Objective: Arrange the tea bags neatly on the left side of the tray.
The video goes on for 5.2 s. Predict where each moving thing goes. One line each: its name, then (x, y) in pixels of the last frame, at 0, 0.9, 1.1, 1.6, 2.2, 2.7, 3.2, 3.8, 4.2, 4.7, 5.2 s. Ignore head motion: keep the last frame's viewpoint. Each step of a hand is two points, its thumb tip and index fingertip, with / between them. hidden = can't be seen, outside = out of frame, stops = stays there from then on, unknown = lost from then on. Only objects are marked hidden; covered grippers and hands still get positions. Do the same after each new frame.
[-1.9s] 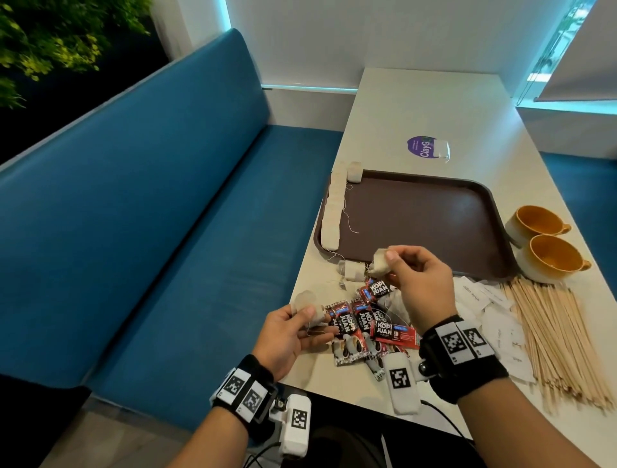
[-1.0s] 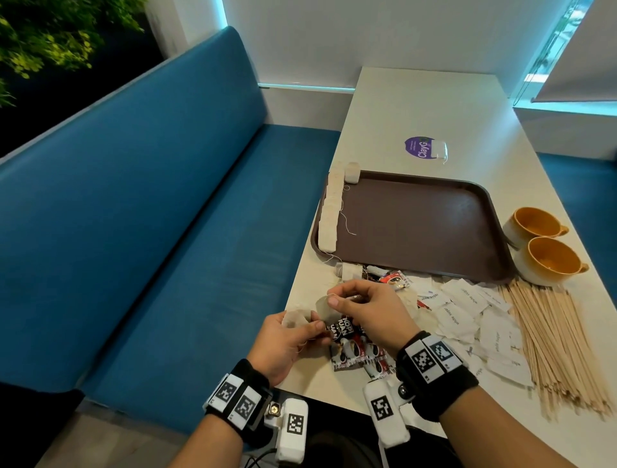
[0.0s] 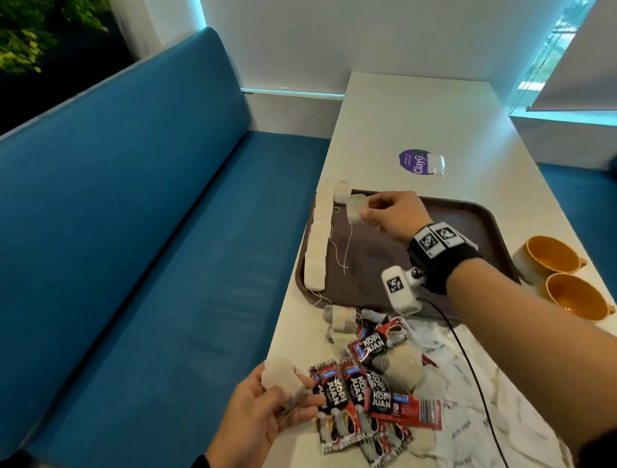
white tea bag: (357, 207) (341, 201) stops
white tea bag: hidden hidden hidden hidden (321, 368) (311, 369) (345, 285) (344, 212) (340, 208) stops
white tea bag: (281, 378) (287, 375) (289, 373) (292, 373) (285, 381) (282, 381) (284, 372) (285, 363) (287, 363) (292, 365) (301, 368)
left hand: (292, 399)/(302, 373) (311, 401)/(306, 368) (310, 411)/(298, 366) (294, 381)/(301, 367) (304, 396)/(302, 372) (306, 398)/(303, 373) (284, 387)/(297, 373) (290, 390)/(293, 365) (299, 399)/(293, 361) (289, 385)/(291, 369) (294, 388)/(286, 372)
right hand: (363, 213)/(364, 207) (342, 201)/(356, 194) (357, 199)/(362, 195) (332, 358)/(334, 353) (328, 365)/(332, 364) (321, 392)/(328, 379) (352, 303)/(353, 290) (350, 222)/(348, 214) (345, 214)/(343, 206) (342, 270)/(340, 263) (308, 383)/(323, 364)

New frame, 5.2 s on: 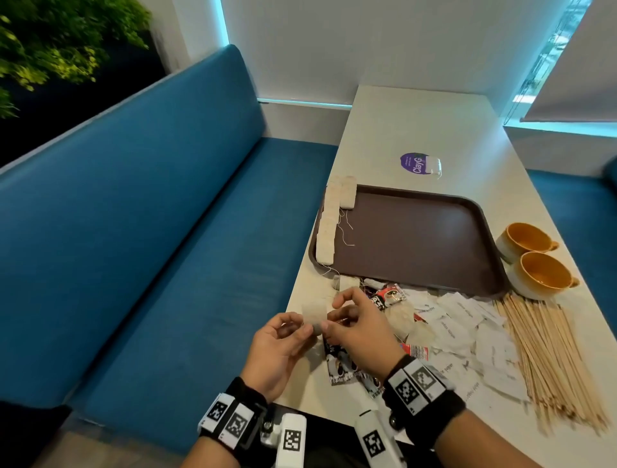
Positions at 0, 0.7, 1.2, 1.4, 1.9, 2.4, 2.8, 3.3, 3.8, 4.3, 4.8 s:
white tea bag: (314, 315) (389, 276) (393, 236) (380, 205) (348, 206) stops
bunch of tea bags: hidden hidden hidden hidden hidden hidden (313, 311) (290, 304) (303, 295) (350, 322) (362, 331)
left hand: (309, 329)/(302, 320) (336, 294)/(347, 293) (340, 312)/(346, 316) (333, 317)/(336, 318) (336, 309)/(325, 296) (326, 315)/(320, 298) (314, 305)/(309, 305) (289, 302)/(290, 298) (300, 294)/(304, 290) (348, 319)/(348, 313) (383, 355)/(388, 308)
right hand: (321, 325)/(333, 310) (398, 290)/(401, 273) (399, 243)/(400, 234) (382, 213)/(385, 204) (342, 212)/(351, 205) (340, 222)/(339, 219) (343, 295)/(331, 286) (350, 302)/(347, 294) (359, 285)/(353, 283) (351, 325)/(349, 305) (367, 334)/(365, 325)

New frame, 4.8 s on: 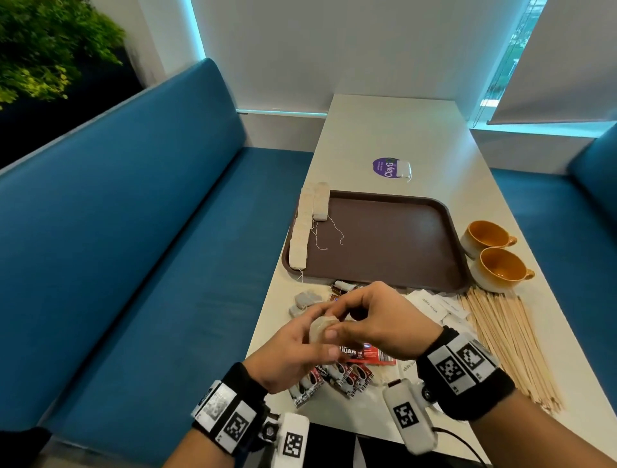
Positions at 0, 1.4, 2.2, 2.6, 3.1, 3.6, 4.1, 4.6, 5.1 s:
bunch of tea bags: (323, 330) (338, 351) (312, 347) (345, 347) (322, 347) (296, 332) (349, 351) (326, 350) (298, 336)
left hand: (342, 352)/(350, 307) (322, 311)/(356, 340) (339, 334)/(333, 341) (342, 309)/(370, 328) (345, 346)/(347, 338) (315, 330)/(318, 318) (327, 306)/(370, 323) (352, 364)/(353, 343) (320, 326)/(318, 321)
right hand: (326, 333)/(325, 324) (362, 334)/(364, 330) (375, 298)/(383, 300) (359, 332)/(362, 333) (366, 316)/(364, 296) (381, 302)/(386, 302) (356, 336)/(354, 335) (389, 308)/(388, 307) (386, 332)/(392, 329)

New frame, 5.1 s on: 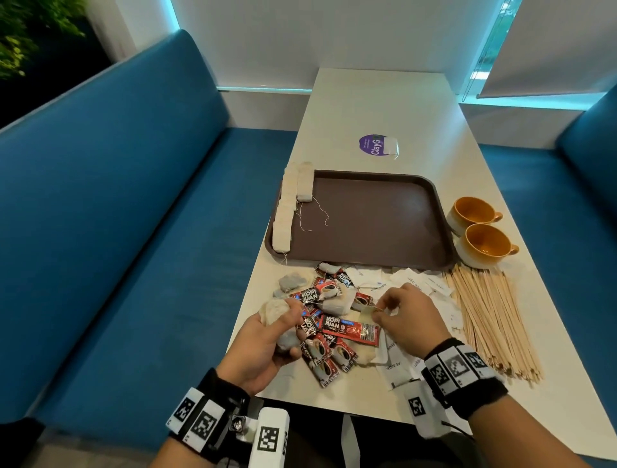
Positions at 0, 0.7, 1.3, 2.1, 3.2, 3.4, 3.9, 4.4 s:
bunch of tea bags: (280, 319) (332, 336) (274, 318) (238, 309) (277, 323) (277, 324) (284, 328) (326, 335)
beige tea bag: hidden hidden (333, 304) (333, 304) (333, 304) (329, 304) (360, 283) hidden
red Kopi Juan coffee sachet: (350, 329) (343, 324) stops
left hand: (301, 309)/(300, 304) (316, 289)/(361, 316) (297, 320)/(300, 304) (260, 324)/(258, 287) (303, 331)/(300, 308) (306, 338)/(302, 307) (300, 318)/(306, 308) (309, 299)/(348, 315)
right hand: (371, 312)/(376, 308) (347, 318)/(348, 317) (363, 332)/(358, 335) (378, 315)/(371, 321) (343, 290)/(345, 280) (339, 290)/(342, 289) (372, 279)/(375, 278) (335, 313)/(335, 309)

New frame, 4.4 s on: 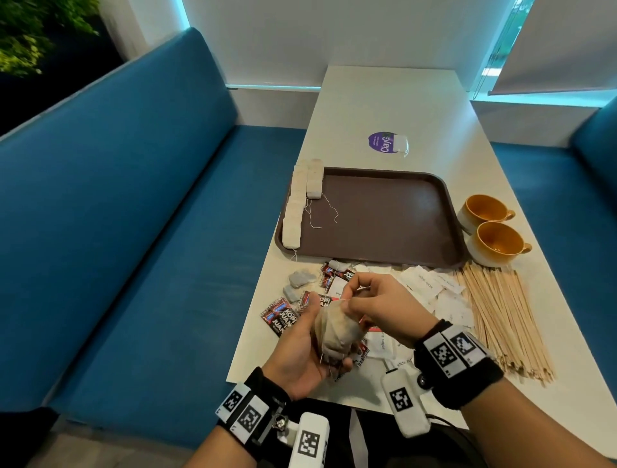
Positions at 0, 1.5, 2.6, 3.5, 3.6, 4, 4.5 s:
bunch of tea bags: (337, 330) (252, 322) (276, 324) (249, 325) (254, 324) (270, 325) (273, 317)
greyish tea bag: (302, 277) (296, 278) (310, 294) hidden hidden hidden hidden
greyish tea bag: (292, 293) (292, 293) (292, 293) (291, 298) (293, 296) (302, 288) (317, 288)
left hand: (321, 295)/(359, 312) (273, 325)/(276, 310) (293, 310)/(297, 308) (272, 321)/(271, 310) (272, 322)/(273, 305) (291, 323)/(291, 311) (284, 292)/(298, 300)
right hand: (346, 309)/(346, 305) (304, 268)/(319, 269) (320, 282)/(310, 272) (292, 296)/(306, 284) (294, 297)/(303, 287) (317, 285)/(315, 279) (320, 274)/(314, 258)

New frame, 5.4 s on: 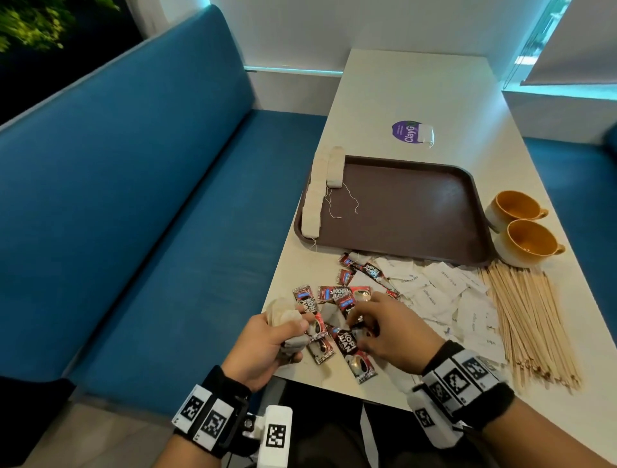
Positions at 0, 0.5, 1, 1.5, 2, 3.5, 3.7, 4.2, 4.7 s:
bunch of tea bags: (287, 321) (288, 320) (295, 320) (300, 317) (310, 307) (330, 305) (318, 304) (299, 304) (297, 305)
greyish tea bag: (333, 314) (336, 313) (337, 315) (346, 286) (339, 303) hidden hidden hidden hidden
left hand: (307, 324)/(312, 314) (310, 322)/(315, 316) (314, 321)/(315, 317) (323, 316)/(318, 309) (329, 305)/(326, 295) (348, 309)/(349, 293) (335, 303)/(336, 292) (324, 300)/(318, 290) (317, 305)/(314, 291)
right hand: (358, 339)/(348, 326) (357, 317)/(346, 310) (342, 318)/(339, 302) (358, 292)/(360, 289) (356, 300)/(355, 282) (341, 282)/(355, 286) (355, 263)/(357, 257) (359, 270)/(358, 260) (361, 277)/(353, 276)

